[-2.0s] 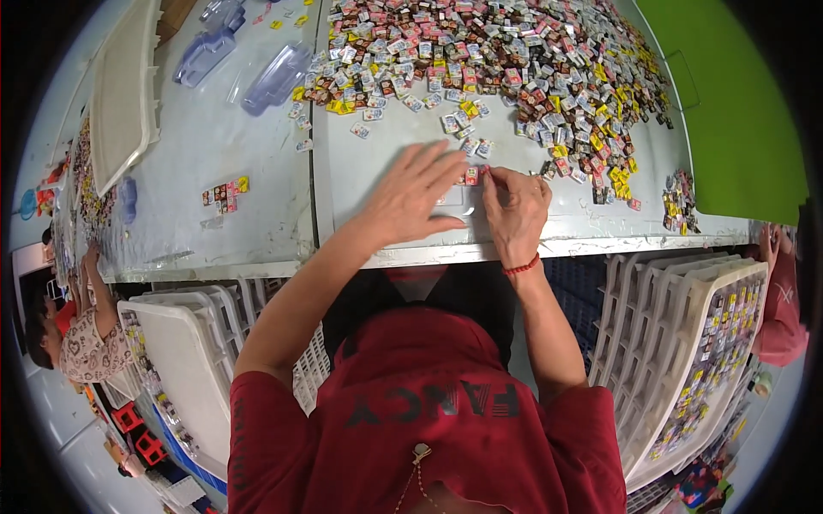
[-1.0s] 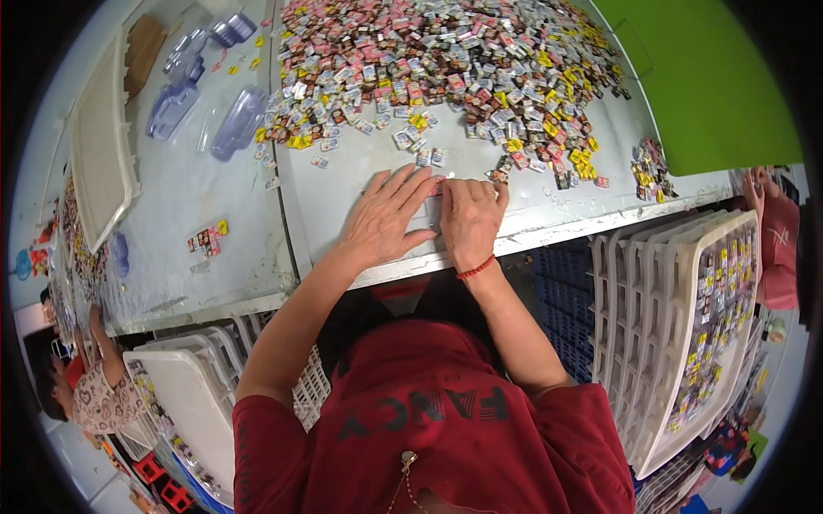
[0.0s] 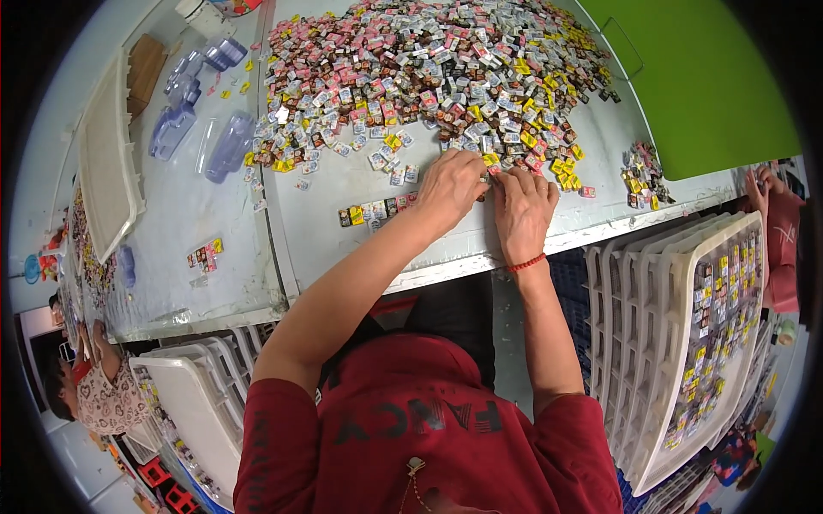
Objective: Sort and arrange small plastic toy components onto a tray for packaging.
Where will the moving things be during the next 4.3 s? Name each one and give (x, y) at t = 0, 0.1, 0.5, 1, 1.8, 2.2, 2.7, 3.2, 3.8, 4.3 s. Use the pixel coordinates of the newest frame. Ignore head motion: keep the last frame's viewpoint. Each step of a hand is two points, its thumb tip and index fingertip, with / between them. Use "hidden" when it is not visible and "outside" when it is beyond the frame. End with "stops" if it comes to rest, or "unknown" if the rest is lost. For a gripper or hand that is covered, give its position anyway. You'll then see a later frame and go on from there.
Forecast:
dark brown toy carton: (484, 193) (480, 194) (442, 207) (387, 227) hidden hidden hidden hidden hidden hidden
left hand: (480, 186)/(479, 172) (479, 186)/(479, 173) (485, 186)/(487, 181) (399, 232)/(396, 217) (393, 244)/(391, 232) (394, 250)/(392, 235) (386, 245)/(383, 230) stops
right hand: (499, 185)/(501, 174) (497, 185)/(499, 174) (511, 177)/(506, 164) (500, 182)/(496, 171) (484, 200)/(480, 187) (505, 201)/(505, 187) (473, 198)/(470, 188) (398, 238)/(390, 223) (415, 243)/(394, 223) (401, 239)/(391, 207)

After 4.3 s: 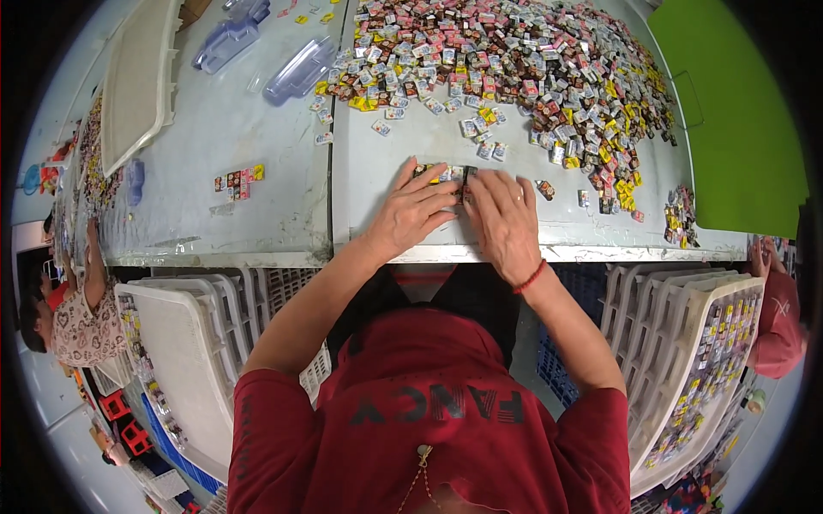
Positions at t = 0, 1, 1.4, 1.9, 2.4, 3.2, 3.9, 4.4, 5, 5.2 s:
white and blue toy carton: hidden hidden hidden hidden hidden hidden hidden hidden (443, 160) (463, 172)
left hand: (446, 216)/(451, 201) (441, 205)/(444, 174) (446, 211)/(450, 180) (456, 184)/(457, 163) (450, 177)/(455, 159) (448, 175)/(453, 161) (440, 186)/(444, 167) (437, 178)/(444, 164) (437, 162)/(441, 151) (444, 166)/(452, 160)
right hand: (470, 211)/(470, 178) (512, 194)/(508, 170) (496, 198)/(489, 179) (488, 191)/(486, 174) (488, 190)/(485, 176) (487, 191)/(485, 177) (488, 189)/(485, 176) (492, 183)/(489, 164) (488, 185)/(488, 166) (473, 182)/(470, 166)

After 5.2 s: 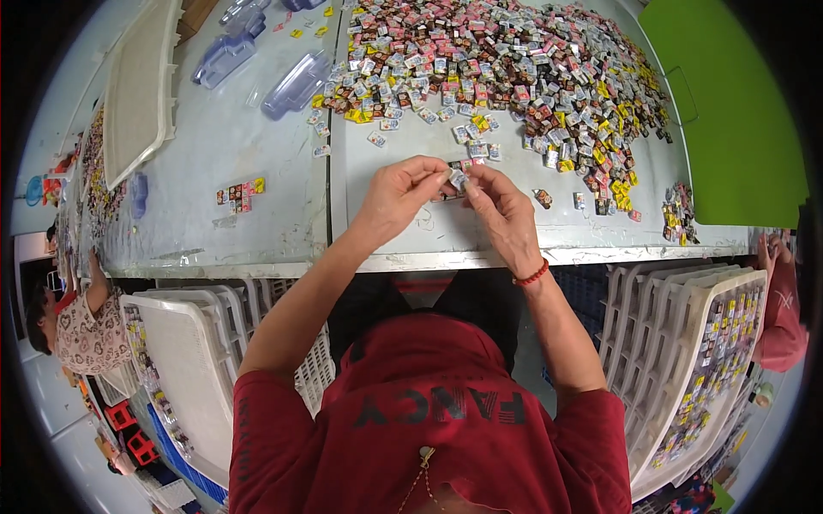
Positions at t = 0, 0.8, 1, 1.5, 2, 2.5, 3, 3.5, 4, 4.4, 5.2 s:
clear blister tray with mixed toy cartons: (447, 186) (447, 186) (447, 186) (447, 186) (447, 186) (448, 180) (446, 184) (447, 183) (360, 167) (244, 190) (239, 193)
white and blue toy carton: (458, 180) (461, 165) (453, 174) (440, 176) (440, 175) (440, 174) (443, 176) (438, 176) hidden hidden hidden
left hand: (439, 175)/(447, 169) (450, 214)/(431, 156) (448, 219)/(435, 157) (447, 220)/(435, 157) (454, 222)/(441, 163) (405, 173)/(397, 163) (411, 172)/(402, 159) (408, 174)/(400, 161) (321, 155)/(316, 144) (220, 185)/(216, 184) (317, 100)/(310, 92)
right hand: (469, 190)/(465, 174) (471, 156)/(466, 148) (456, 163)/(451, 159) (451, 172)/(448, 166) (453, 177)/(453, 166) (493, 170)/(498, 163) (487, 175)/(501, 163) (488, 177)/(499, 165) (418, 159)/(422, 148) (280, 167)/(286, 156) (348, 232)/(345, 216)

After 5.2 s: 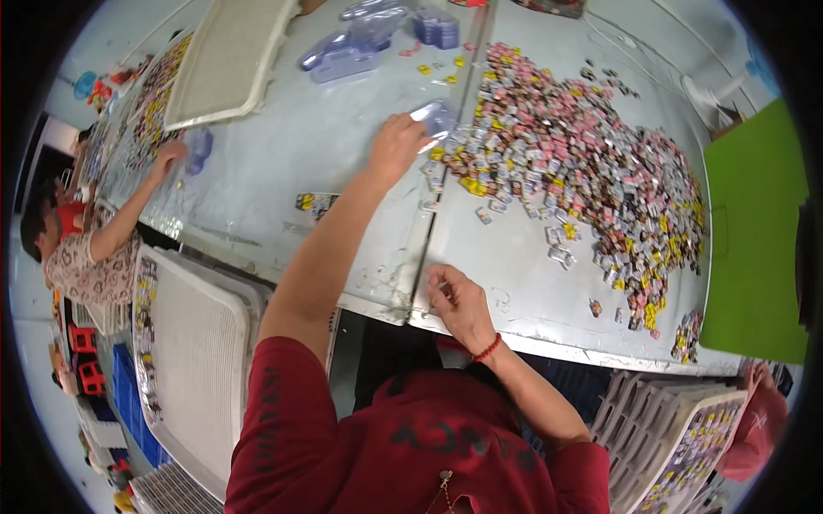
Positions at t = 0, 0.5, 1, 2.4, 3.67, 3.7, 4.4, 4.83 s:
clear plastic blister tray: (431, 125) (427, 115) (547, 271) (516, 279) stops
yellow toy carton: hidden hidden hidden hidden (478, 212) (478, 212) (480, 212) (476, 196)
brown toy carton: hidden hidden hidden (480, 195) (465, 209) (466, 209) hidden hidden
left hand: (426, 143)/(423, 133) (422, 125)/(418, 120) (521, 309)/(525, 296) (461, 224)/(470, 199) (461, 221)/(468, 197) (462, 222)/(470, 199) (476, 222)/(480, 203) (471, 206)/(475, 188)
right hand: (429, 285)/(429, 269) (456, 303)/(456, 289) (572, 300)/(574, 292) (525, 222)/(520, 203) (512, 227)/(503, 202) (511, 227)/(502, 202) (496, 221)/(491, 200) (490, 216)/(488, 201)

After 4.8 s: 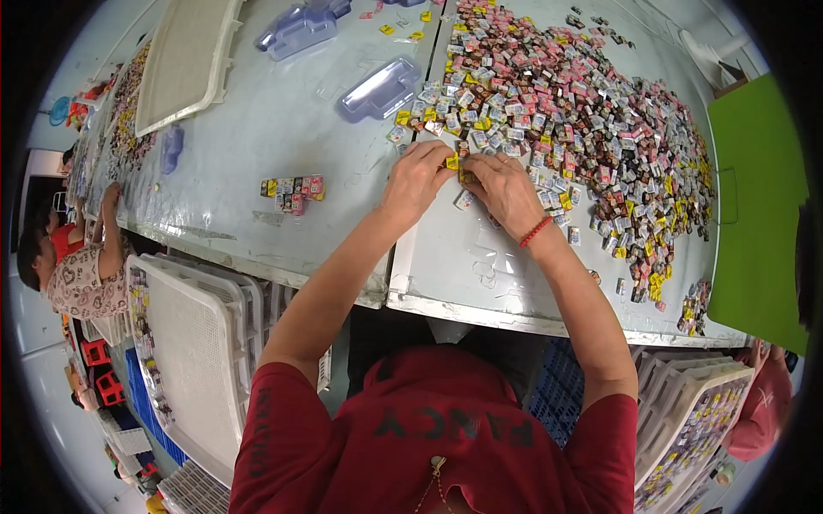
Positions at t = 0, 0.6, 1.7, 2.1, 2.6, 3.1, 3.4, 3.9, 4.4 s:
yellow toy carton: (467, 176) (485, 175) (528, 251) (510, 248) (516, 240) stops
yellow toy carton: (453, 163) (464, 155) (495, 220) (503, 246) (500, 241) stops
left hand: (449, 175)/(451, 154) (466, 167)/(468, 141) (485, 213)/(488, 201) (492, 247)/(503, 237) (498, 271)/(511, 231) (481, 239)/(489, 221) (481, 239)/(484, 229) (485, 242)/(491, 235) (477, 244)/(485, 235)
right hand: (470, 184)/(467, 167) (487, 182)/(486, 166) (531, 263)/(535, 244) (511, 258)/(515, 240) (517, 259)/(522, 241) stops

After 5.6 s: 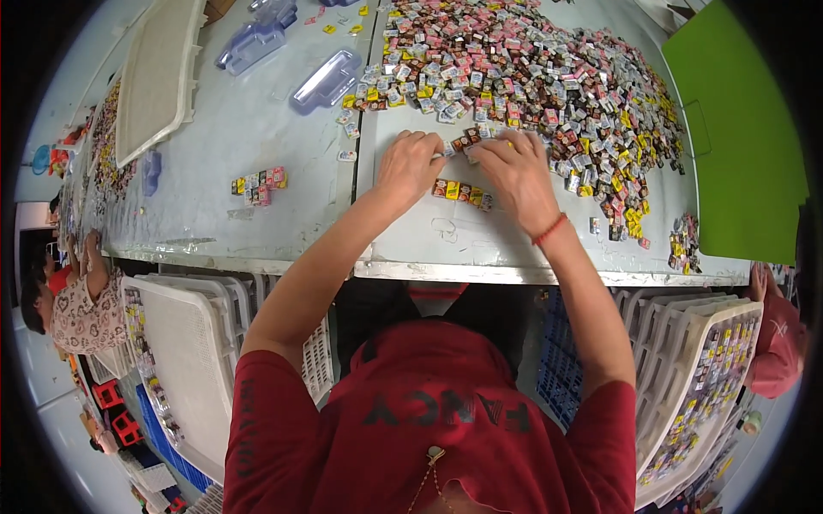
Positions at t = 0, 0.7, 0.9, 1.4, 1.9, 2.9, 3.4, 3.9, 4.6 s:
white and blue toy carton: (438, 155) (429, 157) (420, 161) (417, 157) (496, 202) (490, 195) (478, 199) stops
white and blue toy carton: hidden (441, 147) (438, 149) (435, 144) (516, 198) (505, 196) (491, 198) stops
left hand: (447, 163)/(434, 151) (428, 165)/(426, 154) (422, 167)/(420, 157) (417, 166)/(414, 154) (493, 210)/(495, 196) (481, 209)/(487, 199) (556, 218)/(559, 209) (554, 218)/(564, 204) (553, 229)/(558, 209)
right hand: (486, 168)/(474, 152) (465, 153)/(455, 138) (456, 159)/(446, 141) (447, 149)/(442, 138) (514, 211)/(521, 191) (511, 215)/(514, 200) (622, 224)/(626, 220) (607, 220)/(620, 210) (600, 223)/(610, 209)

